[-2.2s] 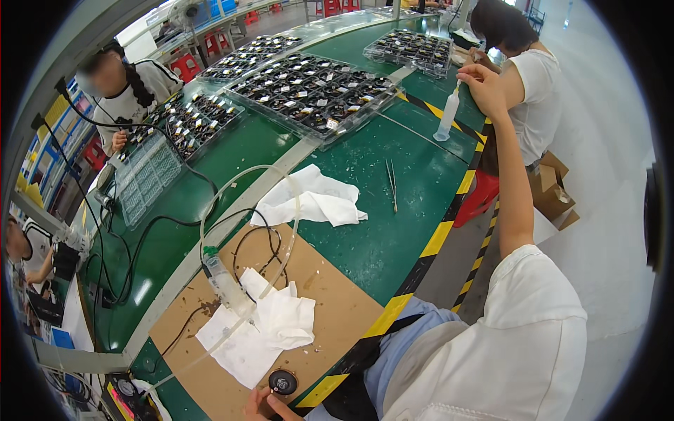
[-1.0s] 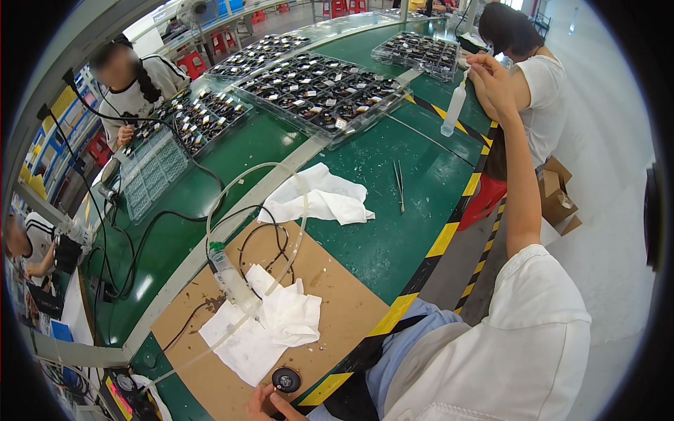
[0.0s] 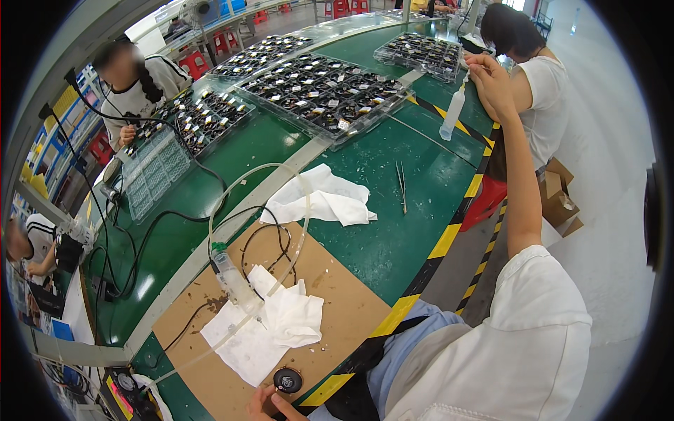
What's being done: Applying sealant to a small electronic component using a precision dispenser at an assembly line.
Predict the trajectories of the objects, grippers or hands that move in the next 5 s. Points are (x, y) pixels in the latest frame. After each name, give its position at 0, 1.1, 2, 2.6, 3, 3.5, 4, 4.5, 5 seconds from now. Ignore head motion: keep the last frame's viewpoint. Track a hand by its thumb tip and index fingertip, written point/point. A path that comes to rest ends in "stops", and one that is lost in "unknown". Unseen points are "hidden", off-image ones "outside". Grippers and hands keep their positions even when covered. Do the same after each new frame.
translucent syringe with yellow tip: (453, 114) (450, 111) outside hidden hidden hidden hidden hidden hidden
small round black electronic component: (288, 381) (287, 380) (296, 368) (291, 371) (293, 372) (294, 379) (288, 381) (292, 378) (285, 378)
small crumpled white tissue: (291, 314) (291, 314) (291, 314) (291, 314) (291, 314) (291, 314) (291, 314) (294, 318) (295, 289)
left hand: (274, 394)/(263, 388) (279, 387)/(270, 384) (277, 379)/(265, 375) (270, 382)/(261, 376) (275, 382)/(265, 378) (275, 389)/(263, 385) (318, 385)/(266, 377) (311, 382)/(260, 379) (302, 380)/(260, 383)
right hand: (470, 66)/(465, 63) (444, 132)/(447, 112) unknown

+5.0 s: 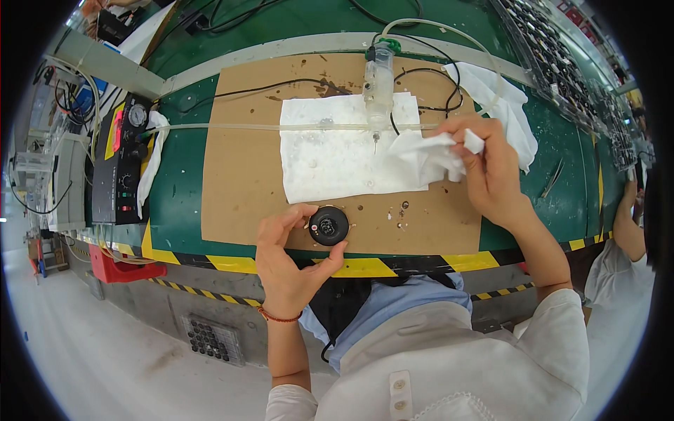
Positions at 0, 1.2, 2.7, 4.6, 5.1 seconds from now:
small round black electronic component: (329, 225) (329, 219) (341, 234) (350, 249) (357, 250)
small crumpled white tissue: (432, 156) (445, 186) (462, 171) (361, 248) (378, 242)
left hand: (337, 242)/(301, 210) (333, 232)/(309, 208) (345, 251)/(315, 220) (369, 276)/(324, 235) (367, 270)/(324, 234)
right hand: (460, 162)/(451, 136) (454, 194)/(449, 179) (464, 176)/(463, 163) (382, 264)/(360, 256) (395, 262)/(385, 258)

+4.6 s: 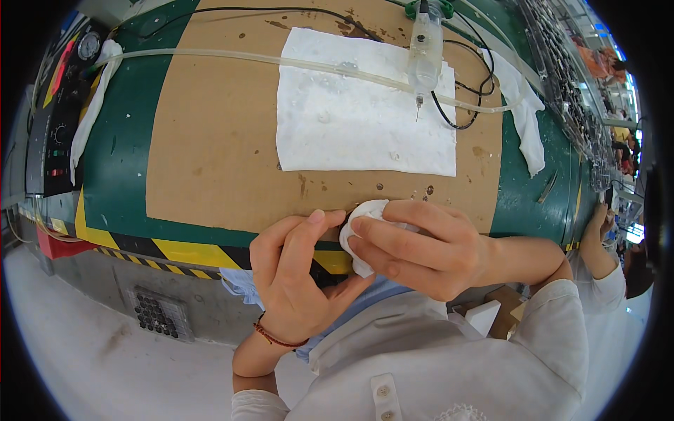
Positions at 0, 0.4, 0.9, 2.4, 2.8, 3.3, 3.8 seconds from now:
small round black electronic component: (350, 229) (359, 230) (356, 233) (364, 234) (360, 230) (355, 241) (355, 232)
small crumpled white tissue: (365, 229) (388, 223) (376, 205) (383, 223) (379, 217) (355, 212) (364, 233)
left hand: (364, 262)/(323, 209) (362, 255)/(324, 208) (362, 252)/(324, 212) (370, 256)/(346, 222) (364, 250)/(339, 217) (361, 250)/(331, 220) (361, 253)/(329, 221)
right hand: (385, 249)/(366, 240) (403, 248)/(397, 244) (398, 253)/(388, 235) (398, 252)/(384, 238) (395, 249)/(378, 235) (375, 247)/(363, 231) (383, 256)/(372, 243)

